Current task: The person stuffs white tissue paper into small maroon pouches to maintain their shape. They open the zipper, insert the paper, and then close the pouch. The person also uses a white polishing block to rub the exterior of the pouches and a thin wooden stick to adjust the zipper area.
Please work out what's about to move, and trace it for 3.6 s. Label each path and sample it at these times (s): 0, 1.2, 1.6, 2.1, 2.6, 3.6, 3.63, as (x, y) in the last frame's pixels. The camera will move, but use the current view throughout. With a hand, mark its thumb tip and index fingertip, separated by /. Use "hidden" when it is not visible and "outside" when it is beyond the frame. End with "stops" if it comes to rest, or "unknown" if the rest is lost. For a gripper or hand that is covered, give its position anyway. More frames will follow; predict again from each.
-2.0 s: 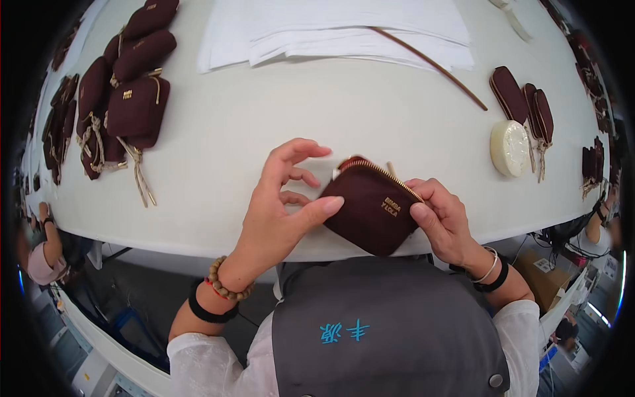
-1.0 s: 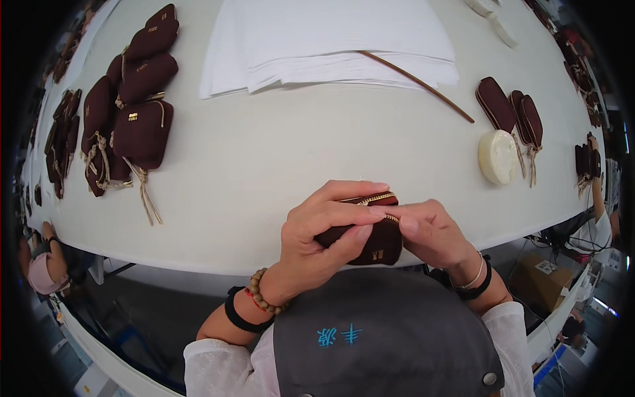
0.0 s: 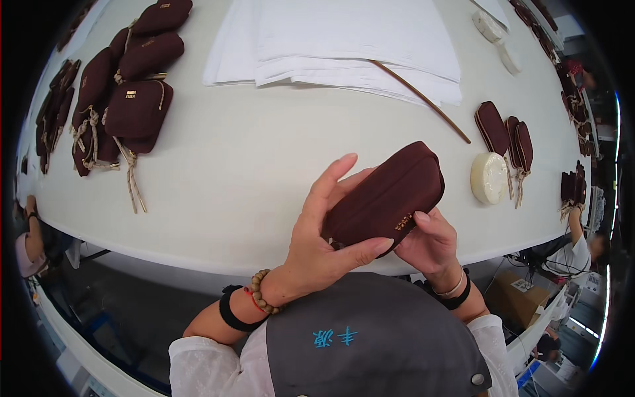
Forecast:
maroon zippered pouch: (385, 201) (396, 194) (389, 195) (383, 214) (374, 227) (353, 189) (352, 189)
left hand: (387, 245)/(352, 153) (404, 231)/(376, 143) (385, 229)/(379, 165) (379, 241)/(383, 186) (330, 199)/(302, 135) (352, 221)/(331, 153) (347, 217)/(334, 157)
right hand: (424, 211)/(392, 188) (410, 204)/(378, 171) (408, 208)/(379, 180) (415, 227)/(398, 205) (396, 263)/(375, 240) (372, 217)/(366, 202) (370, 217)/(364, 203)

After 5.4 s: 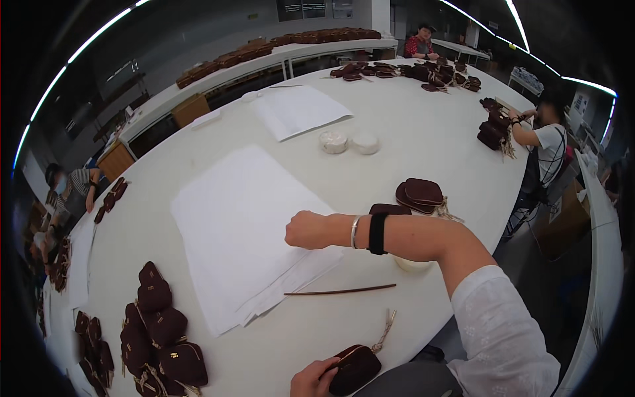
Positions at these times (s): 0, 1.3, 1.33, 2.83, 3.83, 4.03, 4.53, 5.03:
maroon zippered pouch: (352, 369) (358, 369) (358, 368) (353, 370) (365, 383) (364, 379) (366, 382) (357, 382)
white tissue paper sheet: (253, 223) (246, 231) (247, 229) (295, 321) (301, 336) (308, 335) (305, 342) (298, 338)
left hand: (337, 370)/(339, 359) (349, 372)/(345, 356) (350, 371)/(345, 356) (330, 369)/(319, 360) (350, 388)/(346, 380) (324, 394)/(320, 379) (350, 387)/(349, 381) (340, 381)/(338, 384)
right hand: (304, 237)/(308, 237) (282, 235)/(283, 231) (280, 231)/(281, 228) (362, 337)/(351, 337) (382, 376)/(385, 363) (379, 371)/(381, 359) (383, 367)/(376, 362) (372, 354)/(367, 352)

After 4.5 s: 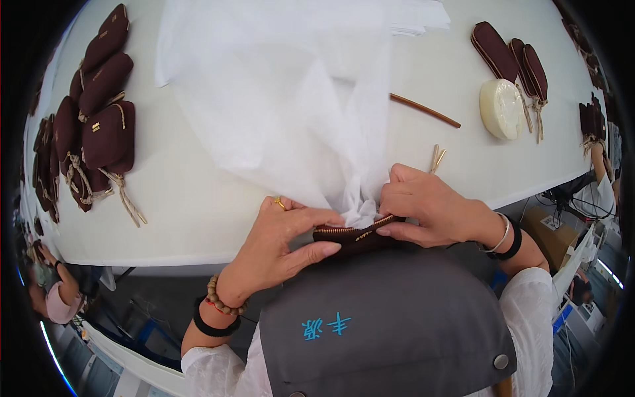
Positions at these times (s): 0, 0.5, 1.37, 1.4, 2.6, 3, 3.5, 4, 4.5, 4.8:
maroon zippered pouch: (355, 238) (344, 233) (350, 222) (350, 221) (355, 224) (354, 228) (350, 221) (350, 238) (357, 229) (358, 231)
white tissue paper sheet: (298, 124) (287, 113) (322, 105) (321, 104) (388, 97) (383, 99) (372, 84) (343, 118) (367, 110) (342, 119)
left hand: (330, 237)/(333, 226) (322, 221)/(314, 222) (290, 194)/(299, 182) (290, 193)/(299, 183) (304, 230)/(292, 184) (319, 223)/(311, 188) (290, 192)/(301, 189) (321, 248)/(317, 228) (338, 225)/(340, 186) (346, 224)/(345, 204)
right hand: (389, 228)/(386, 216) (390, 200)/(386, 192) (394, 186)/(387, 180) (395, 184)/(387, 179) (381, 188)/(380, 189) (382, 192)/(378, 192) (409, 168)/(389, 161) (389, 222)/(386, 209) (380, 212)/(387, 214) (378, 215)/(368, 196)

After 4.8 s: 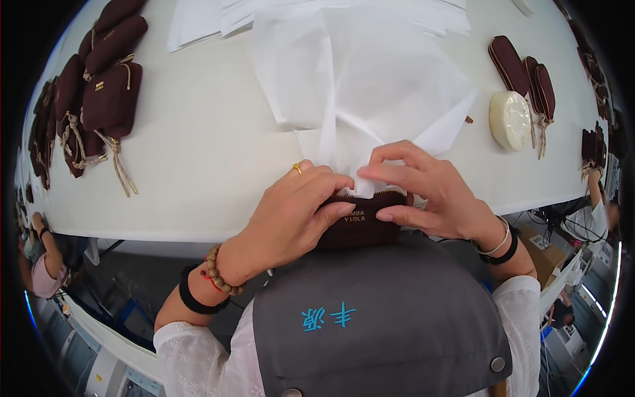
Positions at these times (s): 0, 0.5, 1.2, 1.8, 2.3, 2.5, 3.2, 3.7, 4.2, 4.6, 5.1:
maroon zippered pouch: (359, 220) (355, 219) (360, 224) (358, 214) (362, 237) (356, 222) (357, 221) (369, 206) (344, 218) (336, 213) (348, 216)
white tissue paper sheet: (357, 104) (379, 104) (402, 101) (368, 104) (380, 121) (383, 115) (358, 119) (386, 113) (343, 113) (345, 112) (363, 118)
left hand: (349, 211)/(349, 191) (349, 231)/(353, 198) (344, 212)/(333, 202) (318, 206)/(299, 176) (310, 223)/(307, 198) (302, 190)/(315, 171) (306, 204)/(319, 191) (277, 192)/(269, 177) (303, 194)/(292, 175) (293, 191)/(270, 149) (347, 222)/(329, 177)
right hand: (382, 204)/(374, 184) (382, 220)/(370, 186) (380, 226)/(382, 207) (417, 181)/(407, 166) (400, 223)/(405, 219) (393, 204)/(400, 204) (394, 212)/(396, 200) (403, 198)/(409, 191) (385, 196)/(383, 182) (403, 183)/(392, 171) (385, 195)/(383, 172)

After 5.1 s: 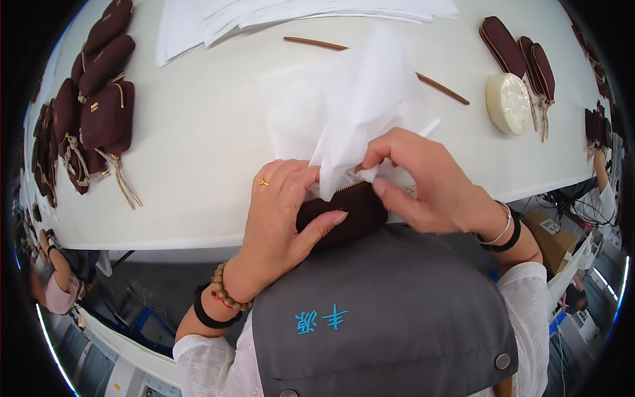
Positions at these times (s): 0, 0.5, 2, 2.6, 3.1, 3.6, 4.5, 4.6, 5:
maroon zippered pouch: (345, 213) (343, 226) (339, 259) (348, 251) (336, 242) (325, 218) (330, 239) (330, 239) (333, 248)
white tissue paper sheet: (352, 114) (342, 154) (327, 205) (330, 206) (343, 198) (324, 159) (342, 181) (343, 182) (340, 192)
left hand: (345, 220)/(322, 176) (337, 243)/(317, 219) (317, 262)/(306, 237) (329, 250)/(336, 224) (328, 236)/(322, 221) (285, 173)/(282, 160) (291, 200)/(269, 189) (291, 201)/(269, 190) (296, 207)/(274, 196)
right hand: (381, 191)/(377, 167) (366, 227)/(362, 209) (363, 251)/(358, 243) (365, 245)/(360, 230) (365, 240)/(367, 223) (378, 185)/(368, 169) (380, 212)/(370, 205) (377, 212)/(369, 205) (359, 228)/(353, 218)

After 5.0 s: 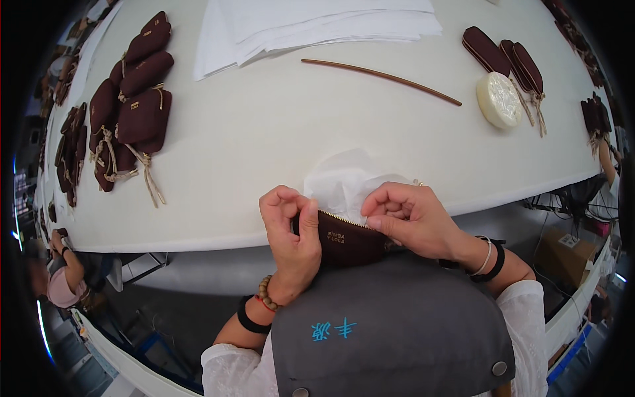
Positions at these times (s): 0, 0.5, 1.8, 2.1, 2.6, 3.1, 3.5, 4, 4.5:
maroon zippered pouch: (347, 241) (342, 241) (364, 193) (322, 194) (329, 225) (352, 176) (348, 184) (341, 193) (355, 192)
white tissue paper sheet: (352, 187) (359, 189) (381, 172) (381, 195) (354, 199) (352, 194) (350, 196) (340, 197) (353, 193)
left hand: (312, 202)/(292, 191) (313, 201)/(290, 189) (344, 195)/(336, 162) (342, 211)/(344, 189) (309, 196)/(333, 167) (325, 188)/(335, 171) (318, 192)/(328, 185) (298, 198)/(301, 173) (341, 192)/(335, 183)
right hand: (372, 221)/(366, 213) (381, 241)/(379, 220) (399, 196)/(400, 175) (410, 192)/(418, 117) (367, 204)/(350, 166) (378, 212)/(370, 188) (374, 185)/(374, 169) (376, 187)/(370, 168) (371, 191)/(370, 170)

